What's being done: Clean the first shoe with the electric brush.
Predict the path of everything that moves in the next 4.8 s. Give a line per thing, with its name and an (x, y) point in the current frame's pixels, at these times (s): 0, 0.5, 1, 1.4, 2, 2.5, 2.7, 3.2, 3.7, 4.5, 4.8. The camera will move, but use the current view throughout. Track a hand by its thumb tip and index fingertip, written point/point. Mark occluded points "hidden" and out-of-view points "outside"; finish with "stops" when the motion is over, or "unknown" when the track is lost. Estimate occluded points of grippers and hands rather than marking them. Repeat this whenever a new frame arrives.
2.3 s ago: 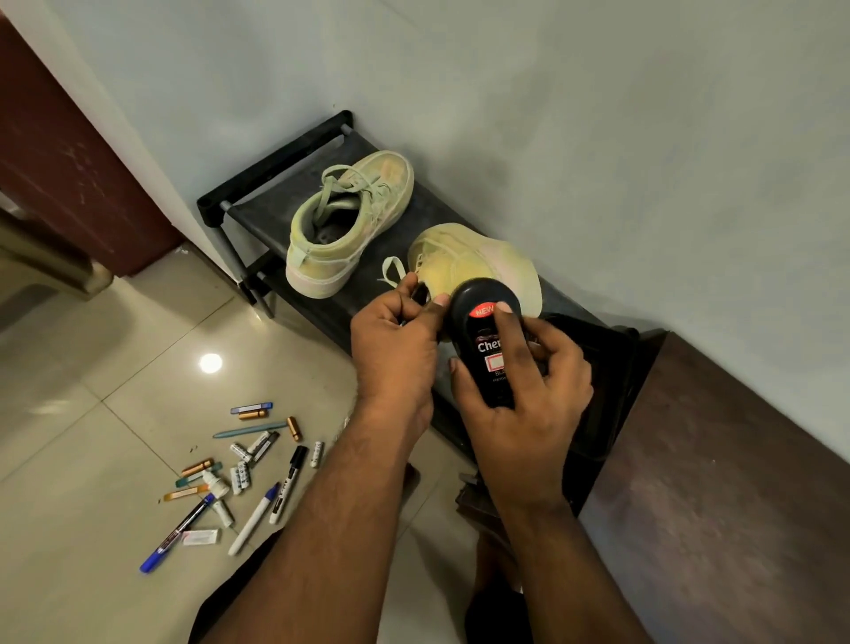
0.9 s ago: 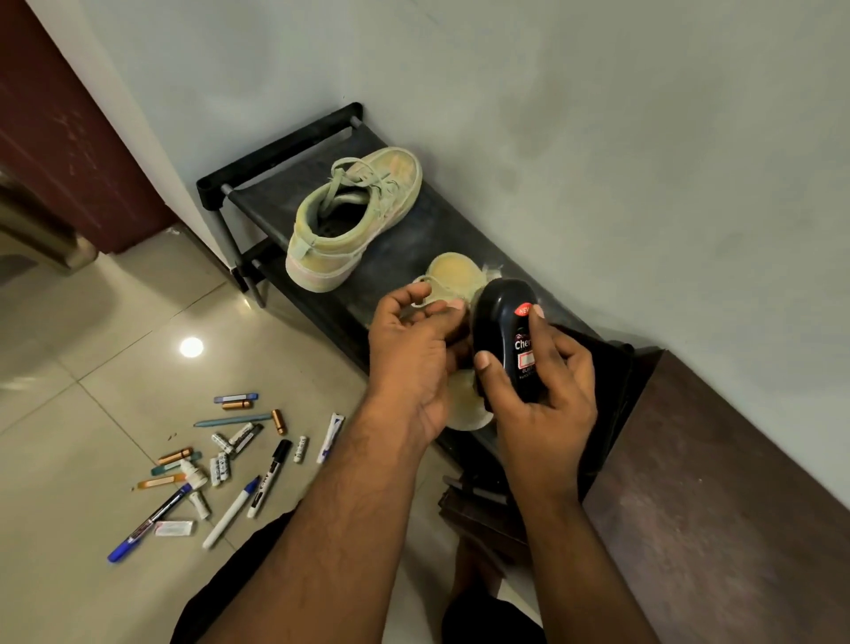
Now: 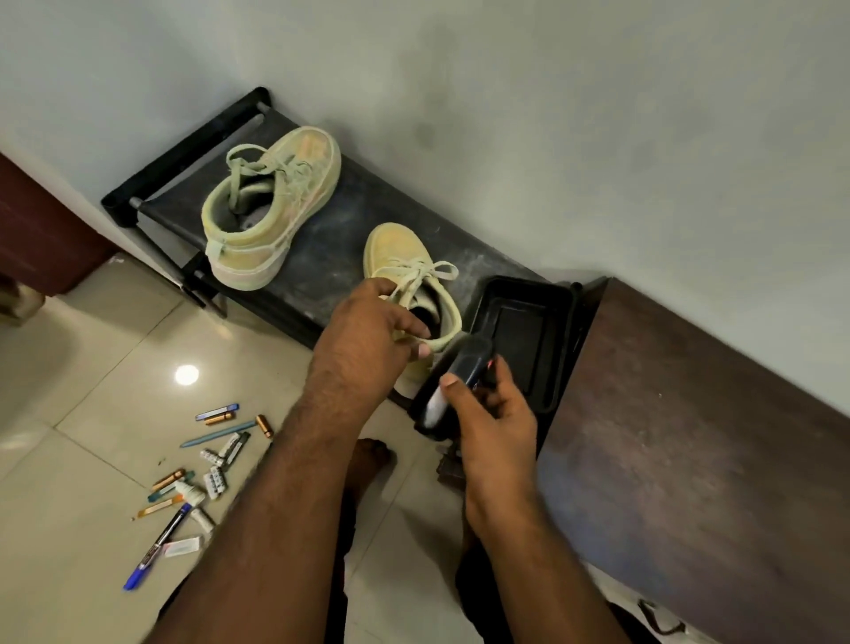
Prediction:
pale yellow sneaker: (409, 285) (407, 287) (398, 287) (403, 288) (402, 291) (404, 284) (399, 263) (357, 220) (346, 233) (347, 236) (357, 237)
black shoe polish brush with red label: (456, 381) (429, 395) (421, 407) (466, 332) (444, 391) (454, 379) (473, 372) (414, 255) (459, 280) (432, 269) (438, 302)
left hand: (430, 350)/(427, 330) (418, 330)/(414, 314) (419, 305)/(412, 296) (418, 296)/(413, 297) (416, 295)/(413, 293) (404, 274)/(400, 280) (372, 248)/(376, 255) (337, 260)/(336, 260) (337, 246)/(351, 256) (358, 255)/(367, 271) (364, 255)/(365, 272)
right hand: (443, 377)/(484, 342) (403, 398)/(470, 345) (392, 407)/(455, 355) (437, 337)/(506, 282) (421, 416)/(462, 334) (428, 406)/(467, 323) (435, 393)/(494, 312) (386, 279)/(467, 184) (438, 294)/(498, 213) (416, 265)/(451, 210) (417, 298)/(462, 233)

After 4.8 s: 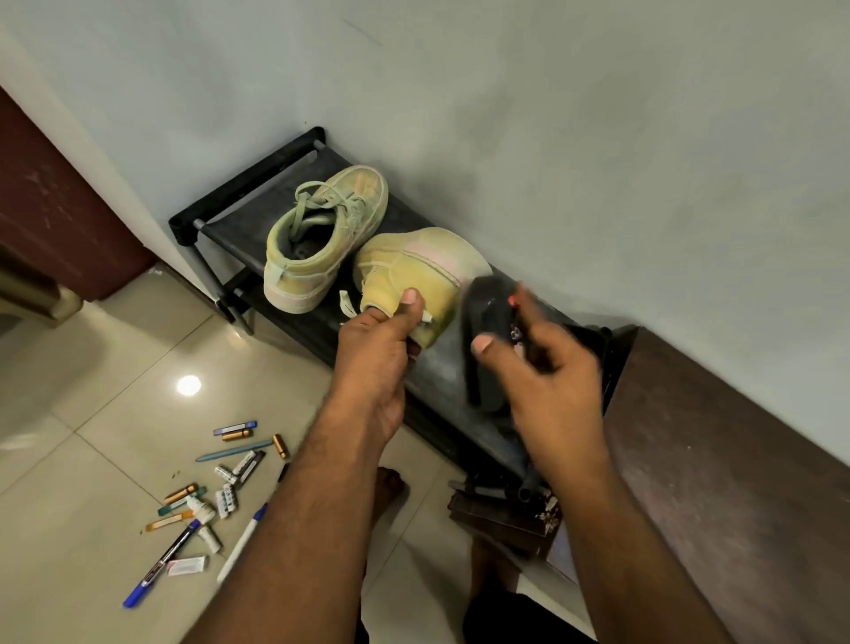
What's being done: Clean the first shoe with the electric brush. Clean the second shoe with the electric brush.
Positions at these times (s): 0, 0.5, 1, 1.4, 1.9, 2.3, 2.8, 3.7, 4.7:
pale yellow sneaker: (418, 275) (435, 306) (453, 309) (454, 292) (469, 289) (459, 297) stops
pale yellow sneaker: (323, 238) (323, 238) (323, 238) (323, 238) (323, 238) (323, 238) (341, 220) (351, 347) (492, 509)
black shoe polish brush with red label: (493, 341) (481, 423) (507, 365) (495, 357) (497, 352) (495, 348) (466, 341) (422, 383) (589, 417)
left hand: (422, 291)/(423, 307) (440, 332)/(418, 352) (431, 322)/(444, 313) (389, 366)/(416, 337) (402, 365)/(431, 329) (410, 293)/(401, 261) (330, 246)/(319, 234) (351, 379)/(366, 388) (452, 487)/(461, 489)
right hand: (475, 336)/(517, 279) (458, 454)/(479, 370) (478, 375)/(528, 320) (466, 371)/(518, 317) (469, 364)/(520, 311) (464, 362)/(518, 309) (432, 360)/(490, 301) (399, 411)/(426, 333) (573, 429)/(627, 372)

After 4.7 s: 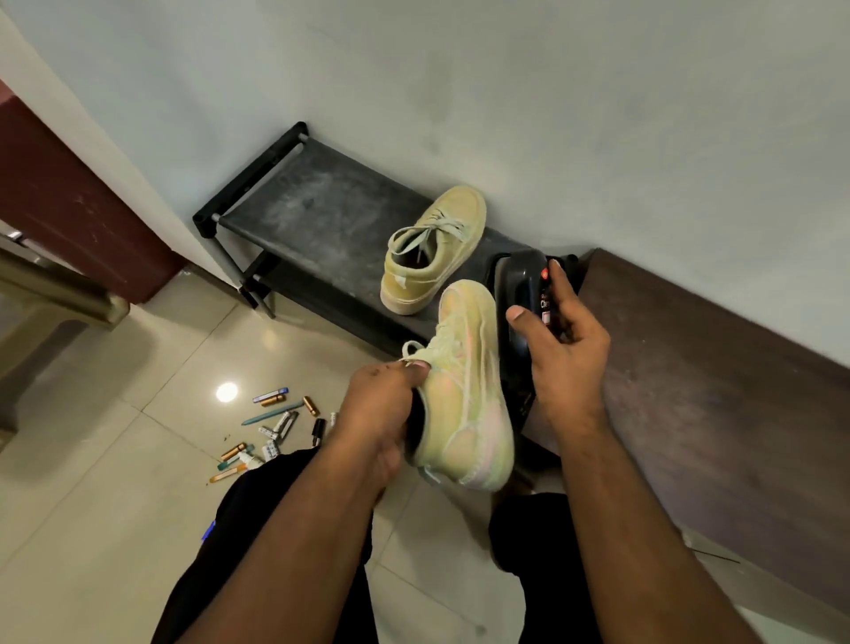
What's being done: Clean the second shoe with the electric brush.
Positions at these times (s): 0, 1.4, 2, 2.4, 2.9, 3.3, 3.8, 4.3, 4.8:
pale yellow sneaker: (462, 385) (457, 335) (458, 336) (456, 335) (457, 334) stops
black shoe polish brush with red label: (525, 303) (465, 331) (485, 313) (474, 324) (494, 321) (478, 353) (489, 321) (490, 323) (490, 335)
left hand: (427, 367)/(435, 370) (430, 321)/(445, 325) (434, 319)/(454, 328) (432, 320)/(448, 325) (432, 316)/(448, 323) (426, 317)/(442, 317) (430, 313)/(445, 313) (436, 317)/(450, 316) (442, 312)/(453, 313)
right hand: (511, 312)/(551, 265) (455, 349)/(443, 297) (466, 329)/(472, 278) (463, 339)/(458, 297) (479, 329)/(479, 291) (468, 365)/(463, 323) (476, 316)/(493, 282) (467, 310)/(503, 271) (469, 317)/(503, 286)

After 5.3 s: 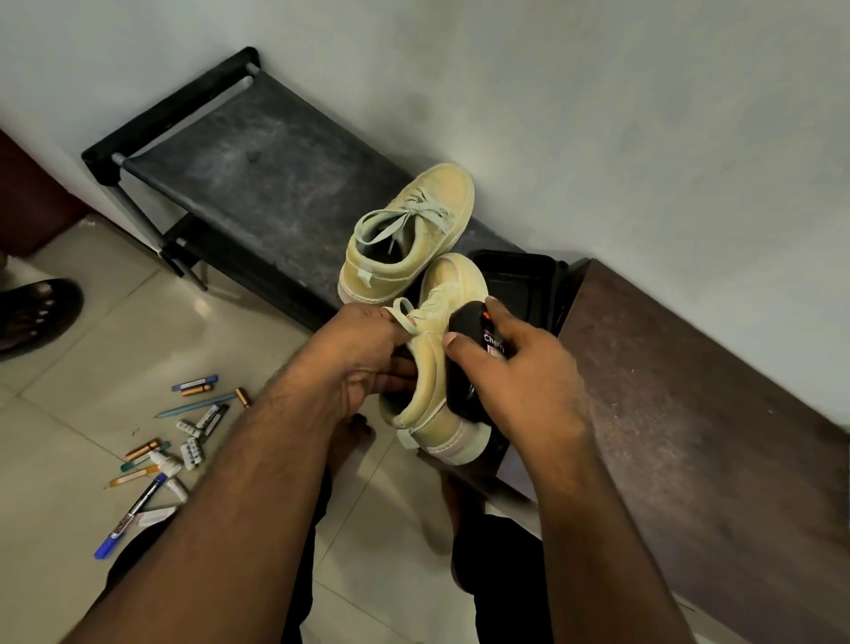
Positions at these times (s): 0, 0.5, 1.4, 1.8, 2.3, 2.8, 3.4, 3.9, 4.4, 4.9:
black shoe polish brush with red label: (474, 348) (481, 348) (485, 355) (475, 351) (465, 342) (475, 347) (496, 436) (489, 392) (494, 418) (523, 425)
left hand: (419, 328)/(436, 334) (433, 338)/(449, 353) (420, 336)/(437, 347) (415, 334)/(434, 342) (417, 329)/(434, 337) (408, 328)/(425, 332) (403, 321)/(417, 325) stops
right hand: (447, 327)/(490, 283) (459, 322)/(496, 282) (459, 331)/(492, 289) (448, 332)/(486, 289) (447, 339)/(447, 282) (460, 366)/(453, 299) (497, 484)/(454, 393) (483, 437)/(460, 349) (496, 457)/(441, 389) (532, 470)/(481, 397)

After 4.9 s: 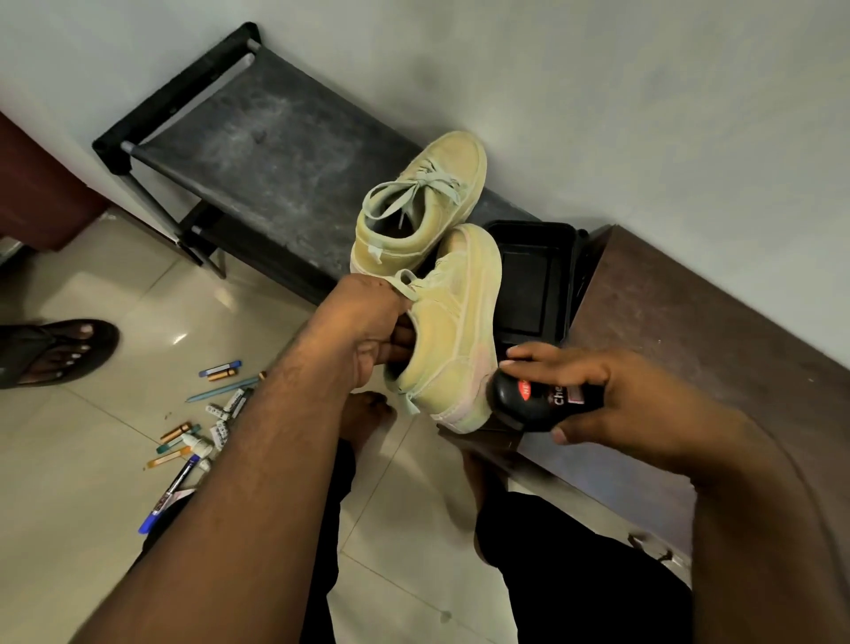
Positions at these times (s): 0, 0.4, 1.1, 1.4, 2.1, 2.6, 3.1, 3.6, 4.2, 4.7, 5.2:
pale yellow sneaker: (449, 328) (434, 327) (424, 328) (418, 327) (405, 333) (408, 333) (417, 313) (420, 334) stops
black shoe polish brush with red label: (543, 397) (509, 401) (501, 355) (512, 336) (474, 321) (492, 284) (412, 358) (476, 329) (481, 326) (487, 319) (477, 335)
left hand: (415, 291)/(428, 298) (393, 307)/(414, 298) (386, 296)/(397, 296) (384, 289)/(397, 291) (360, 294)/(373, 289) (366, 290)/(383, 289) (374, 293)/(388, 294) (401, 291)/(404, 295) (401, 288)/(406, 292) (406, 288)/(405, 298) (398, 301)/(408, 303)
right hand: (554, 443)/(498, 370) (517, 445)/(467, 368) (501, 404)/(468, 324) (498, 378)/(487, 292) (462, 358)/(460, 276) (475, 317)/(491, 235) (391, 391)/(400, 305) (454, 304)/(498, 252) (454, 301)/(497, 249) (463, 283)/(509, 241) (453, 305)/(497, 257)

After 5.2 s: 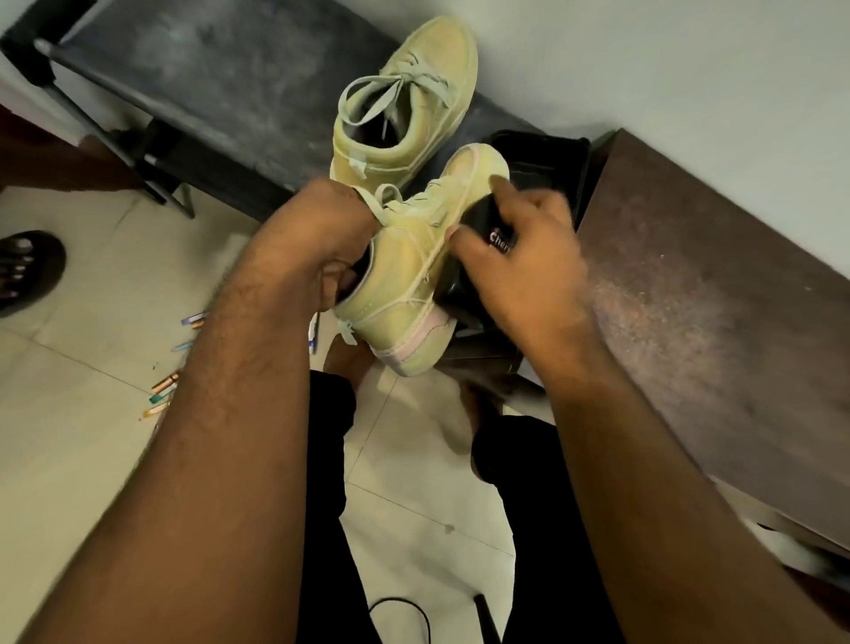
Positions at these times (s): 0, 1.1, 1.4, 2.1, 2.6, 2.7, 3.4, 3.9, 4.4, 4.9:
pale yellow sneaker: (414, 263) (418, 259) (420, 263) (440, 264) (437, 260) (440, 265) (442, 264) (440, 260) (440, 264) (411, 267)
black shoe polish brush with red label: (477, 252) (474, 242) (486, 269) (505, 249) (490, 297) (510, 242) (500, 244) (504, 263) (505, 194) (472, 203)
left hand: (389, 222)/(399, 223) (393, 218)/(403, 216) (398, 218)/(416, 221) (420, 226)/(439, 232) (415, 227)/(436, 228) (426, 227)/(445, 233) (425, 225)/(443, 231) (417, 219)/(435, 226) (411, 233)/(426, 242) (375, 223)/(396, 228)
right hand: (451, 219)/(497, 163) (447, 210)/(494, 155) (458, 211)/(480, 174) (476, 186)/(495, 156) (443, 242)/(438, 211) (482, 184)/(489, 158) (473, 211)/(495, 143) (478, 252)/(473, 175) (486, 215)/(499, 117) (470, 237)/(454, 145)

